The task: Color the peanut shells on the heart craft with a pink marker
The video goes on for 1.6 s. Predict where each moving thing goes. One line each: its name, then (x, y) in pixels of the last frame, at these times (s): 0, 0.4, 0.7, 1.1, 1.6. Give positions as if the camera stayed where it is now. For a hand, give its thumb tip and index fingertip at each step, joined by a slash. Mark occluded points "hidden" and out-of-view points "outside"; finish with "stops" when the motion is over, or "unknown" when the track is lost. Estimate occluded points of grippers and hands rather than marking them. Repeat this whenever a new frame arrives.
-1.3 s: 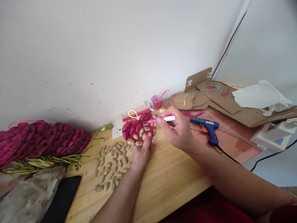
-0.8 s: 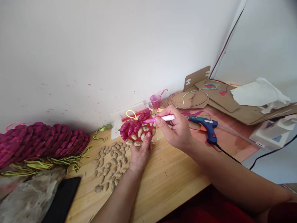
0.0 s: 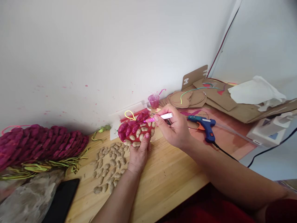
pink and white marker: (159, 118) (154, 121) stops

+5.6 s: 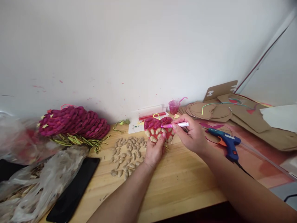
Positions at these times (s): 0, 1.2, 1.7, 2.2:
pink and white marker: (175, 125) (176, 123) (177, 124) (187, 103)
right hand: (174, 124)/(175, 126) (172, 121)/(176, 124) (173, 122)/(176, 124) (181, 101)/(187, 102)

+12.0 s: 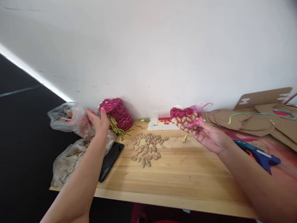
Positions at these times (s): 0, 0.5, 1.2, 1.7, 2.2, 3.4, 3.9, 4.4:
heart craft with peanut shells and yellow loop: (185, 118) (179, 119) (169, 123) (175, 127) (176, 126) (174, 127) (172, 128) (172, 128)
pink and white marker: (195, 124) (193, 124) (191, 127) (209, 101) (199, 105) (202, 117) (201, 119) (198, 120)
right hand: (193, 118)/(197, 120) (193, 118)/(195, 121) (193, 119)/(194, 124) (205, 101)/(205, 101) (195, 106)/(196, 107) (200, 114)/(200, 116) (199, 117)/(198, 119) (196, 120)/(196, 120)

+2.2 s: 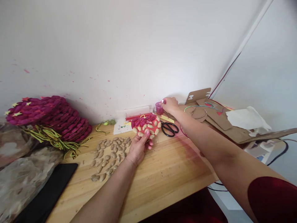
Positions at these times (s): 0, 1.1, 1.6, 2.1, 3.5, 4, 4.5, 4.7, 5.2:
pink and white marker: (163, 102) (168, 113) (167, 115) (165, 117) (167, 115) (167, 116) (170, 111) (173, 110) (170, 110)
left hand: (152, 130)/(150, 136) (152, 133)/(149, 139) (150, 132)/(146, 130) (150, 132)/(148, 129) (150, 133)/(149, 128) (151, 132)/(150, 129) (149, 130)/(142, 135) (149, 130)/(140, 137) (146, 128)/(137, 138)
right hand: (160, 103)/(161, 104) (166, 111)/(166, 112) (165, 113)/(165, 115) (163, 116)/(163, 117) (166, 114)/(166, 115) (165, 115)/(165, 116) (170, 108)/(170, 110) (172, 107)/(172, 109) (173, 105)/(172, 109)

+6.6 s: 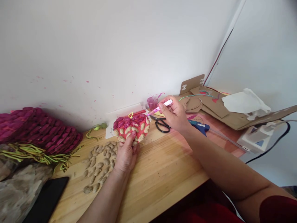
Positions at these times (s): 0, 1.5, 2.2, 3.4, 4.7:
left hand: (138, 131)/(129, 140) (139, 131)/(130, 138) (140, 131)/(131, 135) unknown
right hand: (158, 104)/(160, 107) (158, 105)/(161, 108) (155, 109)/(158, 112) (155, 109)/(158, 112) (159, 105)/(161, 108)

